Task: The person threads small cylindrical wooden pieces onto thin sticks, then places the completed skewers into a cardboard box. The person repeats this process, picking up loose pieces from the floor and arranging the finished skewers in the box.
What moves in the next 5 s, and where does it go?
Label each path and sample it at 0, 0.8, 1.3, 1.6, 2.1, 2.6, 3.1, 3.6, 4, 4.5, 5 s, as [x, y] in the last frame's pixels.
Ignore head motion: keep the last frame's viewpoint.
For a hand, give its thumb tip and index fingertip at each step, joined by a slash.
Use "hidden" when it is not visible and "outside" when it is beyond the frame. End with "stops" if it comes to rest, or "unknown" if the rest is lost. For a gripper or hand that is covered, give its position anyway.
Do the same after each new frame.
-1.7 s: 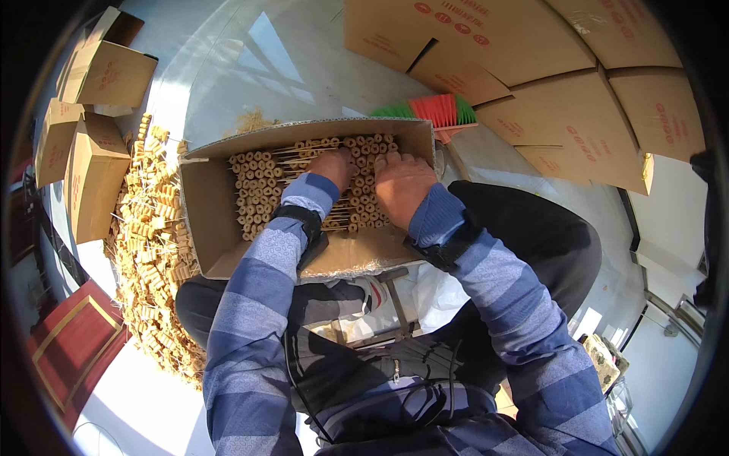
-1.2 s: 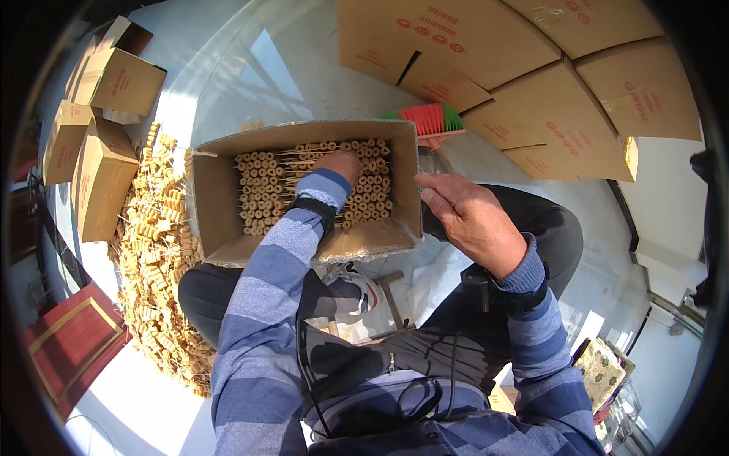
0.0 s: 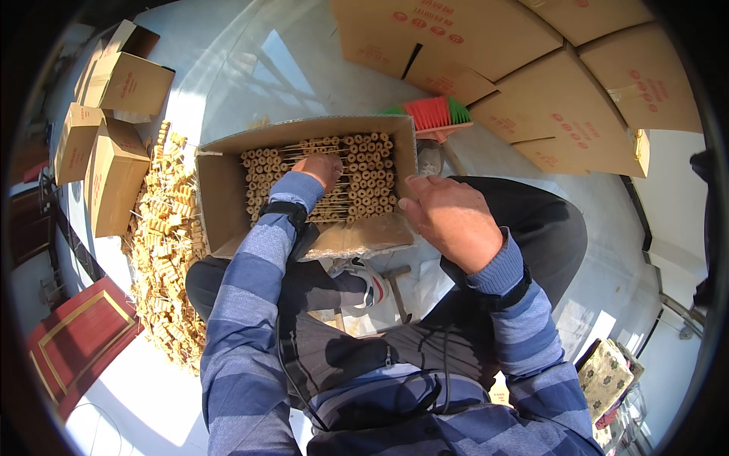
bunch of skewers with tan cylinders: hidden hidden hidden hidden hidden hidden hidden hidden hidden [241, 363] [185, 403]
left hand: [336, 175]/[335, 167] [339, 169]/[339, 171] [355, 165]/[346, 159] [389, 166]/[375, 162] [381, 162]/[366, 159] [207, 348]/[210, 348] [275, 354]/[279, 353] [248, 331]/[264, 332] [261, 326]/[271, 324] [257, 352]/[266, 351] [213, 406]/[226, 402]
right hand: [411, 205]/[415, 185] [414, 207]/[420, 185] [411, 210]/[417, 187] [412, 213]/[414, 190] [406, 210]/[414, 194] [279, 255]/[273, 227] [228, 359]/[231, 341] [250, 348]/[253, 335] [263, 342]/[266, 328] [256, 343]/[257, 332] [235, 380]/[234, 370]

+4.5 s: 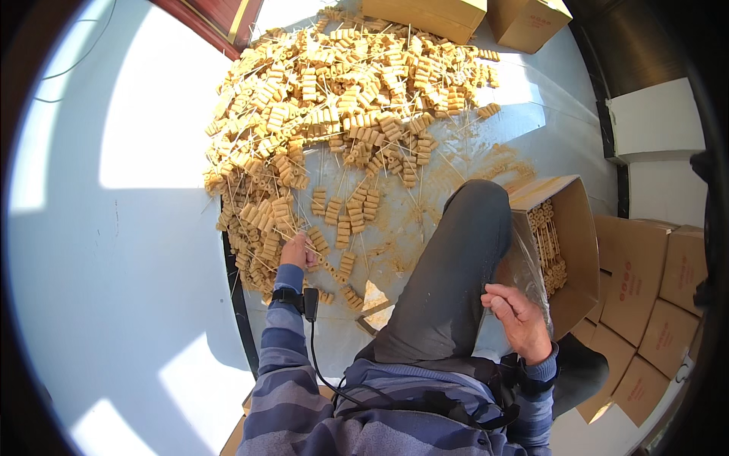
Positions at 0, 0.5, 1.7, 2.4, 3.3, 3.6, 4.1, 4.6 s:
bunch of skewers with tan cylinders: [271, 215] [257, 198] [528, 218] [596, 264] [575, 297] [579, 300] [561, 310] [554, 313]
single skewer with tan cylinders: hidden [378, 290] [440, 399] [362, 303] [466, 302] [470, 291] [513, 329] [513, 329]
left hand: [301, 233]/[309, 243] [293, 256]/[313, 272] [433, 368]/[450, 339] [363, 315]/[375, 300] [456, 333]/[482, 328] [453, 323]/[498, 310] [549, 328]/[546, 282] [554, 280]/[566, 271]
right hand: [496, 302]/[491, 290] [478, 312]/[466, 297] [475, 286]/[445, 272] [561, 306]/[534, 309] [550, 334]/[529, 338] [557, 335]/[535, 335] [539, 346]/[515, 334] [527, 349]/[520, 335]

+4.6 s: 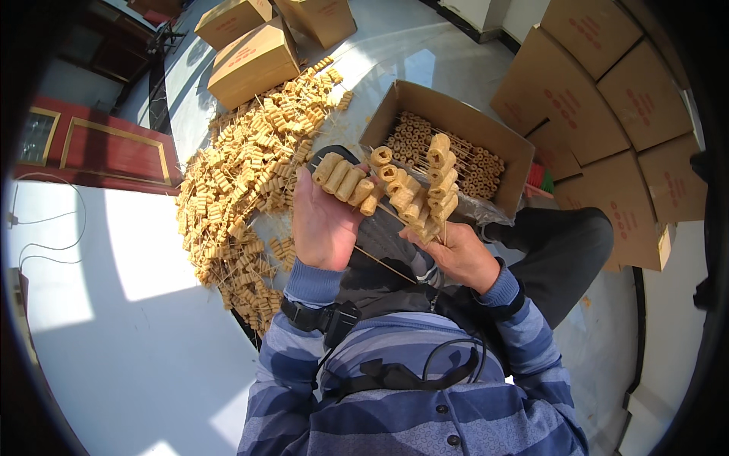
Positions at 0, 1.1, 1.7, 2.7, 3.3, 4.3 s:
bunch of skewers with tan cylinders: [390, 188] [383, 198] [370, 202] [349, 200] [358, 204] [394, 72]
left hand: [302, 169]/[346, 153] [314, 182]/[373, 165] [309, 185]/[359, 173] [288, 186]/[358, 162] [285, 196]/[364, 159] [360, 85]/[369, 41]
right hand: [415, 238]/[406, 231] [401, 240]/[395, 270] [416, 222]/[407, 237] [410, 234]/[407, 253] [403, 263]/[403, 286] [445, 250]/[445, 237]

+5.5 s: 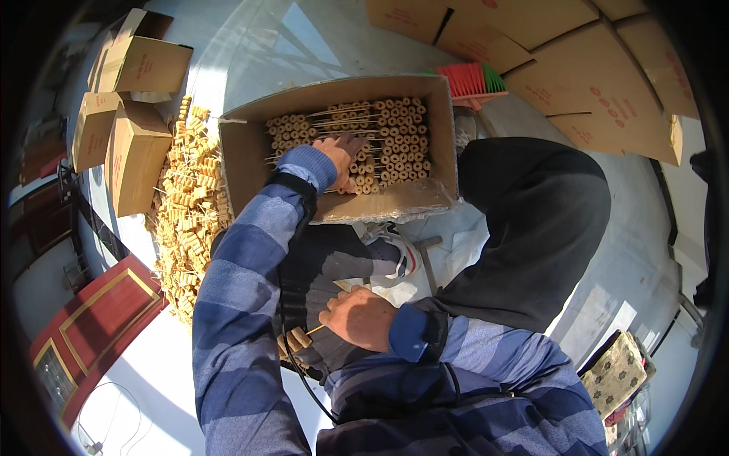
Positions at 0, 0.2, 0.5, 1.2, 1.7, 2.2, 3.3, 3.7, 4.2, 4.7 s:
bunch of skewers with tan cylinders: [358, 166] [356, 166] [344, 177] hidden hidden hidden hidden hidden hidden hidden
single skewer with tan cylinders: [293, 341] [297, 341] [257, 375] [225, 276] [258, 235] [273, 231] [154, 425] [182, 439] [208, 432] hidden
bunch of skewers with tan cylinders: hidden hidden hidden hidden hidden [230, 234] [174, 341] [196, 335] [261, 309] [250, 221]
left hand: [346, 191]/[361, 140] [348, 186]/[361, 138] [316, 167]/[307, 119] [251, 287]/[257, 285] [240, 219]/[242, 239] [240, 222]/[251, 232] [223, 361]/[244, 359] [255, 355]/[271, 339] [339, 349]/[357, 349] [258, 281]/[258, 275]
right hand: [340, 323]/[335, 318] [341, 322]/[335, 316] [345, 317]/[343, 311] [341, 259]/[342, 259] [354, 264]/[355, 263] [358, 266]/[360, 266] [248, 352]/[254, 348] [269, 352]/[276, 351] [305, 354]/[309, 349] [314, 280]/[308, 287]

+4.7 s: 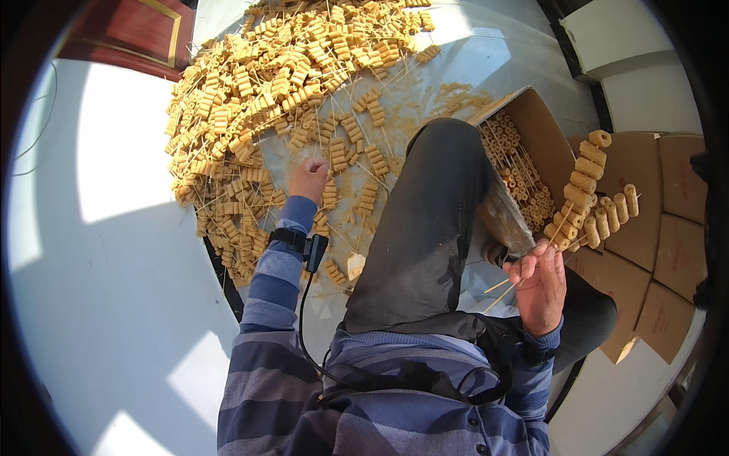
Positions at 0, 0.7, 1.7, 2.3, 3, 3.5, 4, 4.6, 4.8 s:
bunch of skewers with tan cylinders: [590, 199] [549, 186] [546, 222] [546, 225] [526, 230] [541, 232] [527, 235] [526, 245] [515, 242]
left hand: [331, 167]/[330, 162] [369, 177]/[369, 189] [497, 268]/[493, 270] [516, 285]/[509, 280] [471, 164]/[512, 171] [432, 186]/[512, 157] [470, 169]/[509, 174] [488, 221]/[529, 221] [481, 220]/[521, 227]
right hand: [554, 251]/[539, 249] [524, 242]/[508, 248] [518, 285]/[498, 293] [521, 295]/[500, 299] [512, 306]/[492, 309] [519, 301]/[495, 305] [516, 296]/[487, 304] [526, 285]/[501, 300] [516, 280]/[486, 291]

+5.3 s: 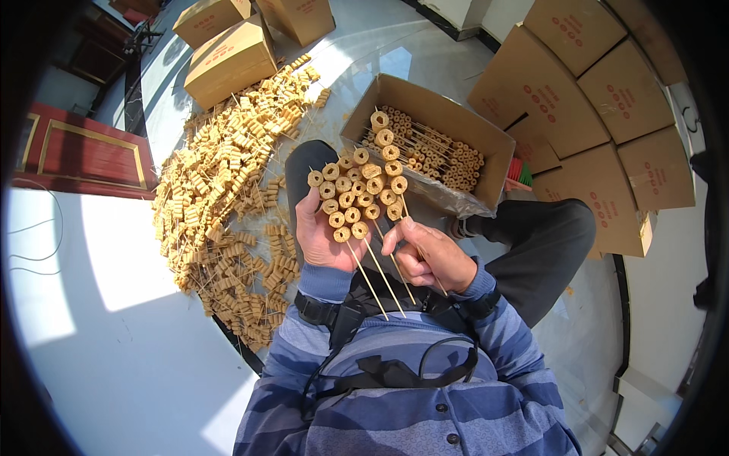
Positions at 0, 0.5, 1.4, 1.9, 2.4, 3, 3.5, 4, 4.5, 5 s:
bunch of skewers with tan cylinders: [358, 188] [362, 189] [354, 179] [416, 161] [547, 107] [488, 132] [472, 133] [466, 135] stops
left hand: [308, 189]/[347, 165] [308, 190]/[356, 171] [288, 179]/[330, 156] [318, 166]/[370, 155] [460, 147]/[464, 83] [429, 163]/[466, 137] [425, 163]/[454, 135] [418, 155]/[432, 139] [421, 153]/[424, 149] [392, 150]/[394, 145]
right hand: [411, 215]/[389, 251] [401, 220]/[383, 249] [398, 236]/[388, 262] [404, 235]/[395, 257] [425, 236]/[424, 228] [435, 236]/[439, 230] [427, 243]/[428, 236] [429, 243]/[429, 242] [430, 244]/[432, 240] [483, 168]/[484, 164]

